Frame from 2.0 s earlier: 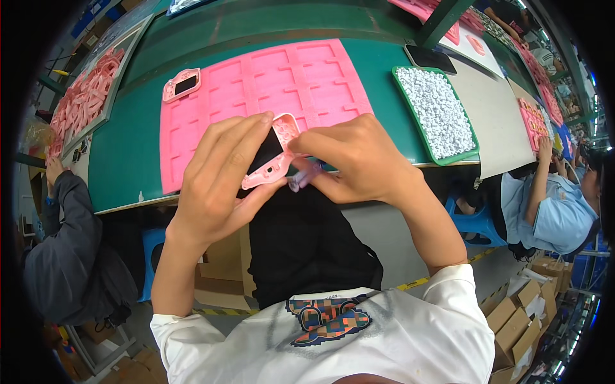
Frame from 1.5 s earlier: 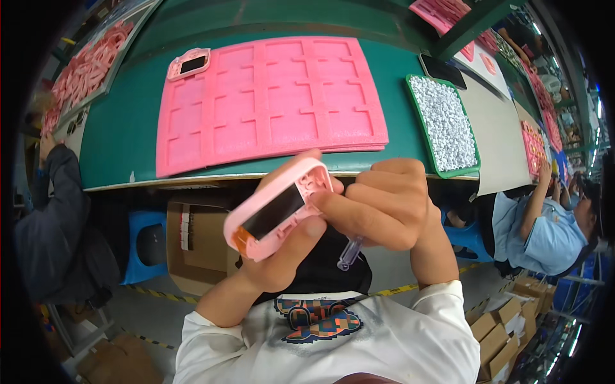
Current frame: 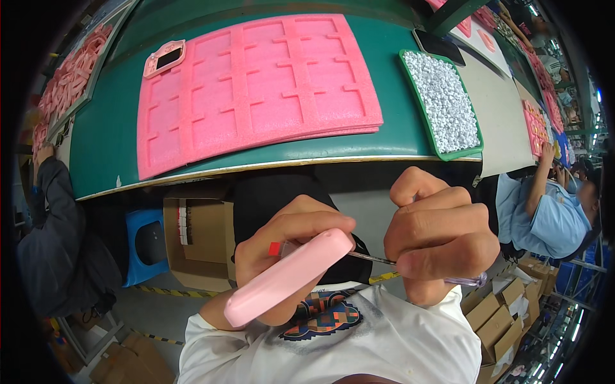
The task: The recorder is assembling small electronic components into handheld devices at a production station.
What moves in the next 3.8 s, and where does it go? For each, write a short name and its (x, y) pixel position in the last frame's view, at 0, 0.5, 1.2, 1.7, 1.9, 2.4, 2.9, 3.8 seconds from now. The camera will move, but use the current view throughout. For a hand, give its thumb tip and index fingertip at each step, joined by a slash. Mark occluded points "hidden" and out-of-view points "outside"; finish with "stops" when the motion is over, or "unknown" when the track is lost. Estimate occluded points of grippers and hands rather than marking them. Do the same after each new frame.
pink device casing with screen: (288, 276) (284, 253) (219, 36) stops
pink device casing with screen: hidden hidden hidden hidden hidden hidden (78, 128) (121, 91)
small purple-handled screwdriver: (423, 272) (422, 263) (446, 113) (442, 111) (443, 117) (440, 114) (416, 105) (353, 90)
left hand: (334, 261)/(354, 226) (317, 239)/(334, 211) (196, 35)/(196, 36) (196, 31)/(197, 23) (213, 56)/(218, 42) (97, 129)/(97, 118) (114, 123)/(100, 119) (137, 99)/(122, 75)
right hand: (386, 268)/(400, 276) (406, 257)/(416, 270) (443, 113)/(439, 106) (442, 114)/(437, 102) (444, 119)/(439, 110) (443, 117)/(438, 110) (447, 116)/(445, 108) (356, 98)/(346, 88)

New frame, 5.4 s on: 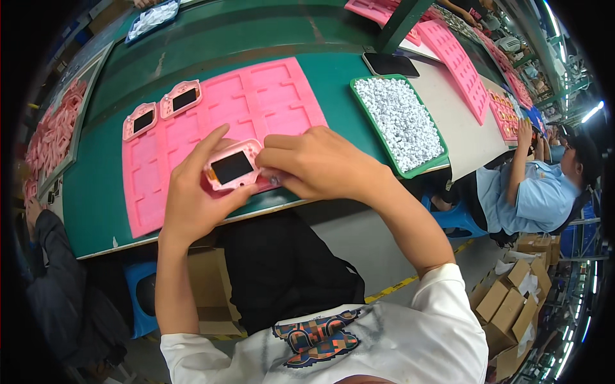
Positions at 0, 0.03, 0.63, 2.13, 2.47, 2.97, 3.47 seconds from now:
pink device casing with screen: (234, 166) (233, 168) (269, 255) (292, 298) (297, 302) (295, 299) (247, 229)
small purple-handled screwdriver: (274, 179) (274, 182) (363, 243) (347, 272) (349, 272) (348, 271) hidden
left hand: (250, 187)/(233, 130) (250, 191)/(230, 132) (304, 250)/(314, 221) (322, 280)/(335, 255) (327, 283)/(337, 258) (323, 281)/(332, 254) (240, 231)/(246, 206)
right hand: (283, 166)/(275, 158) (284, 170)/(276, 162) (478, 287)/(427, 272) (484, 245)/(439, 290) (476, 237)/(436, 292) (480, 238)/(438, 293) (449, 80)/(440, 95)

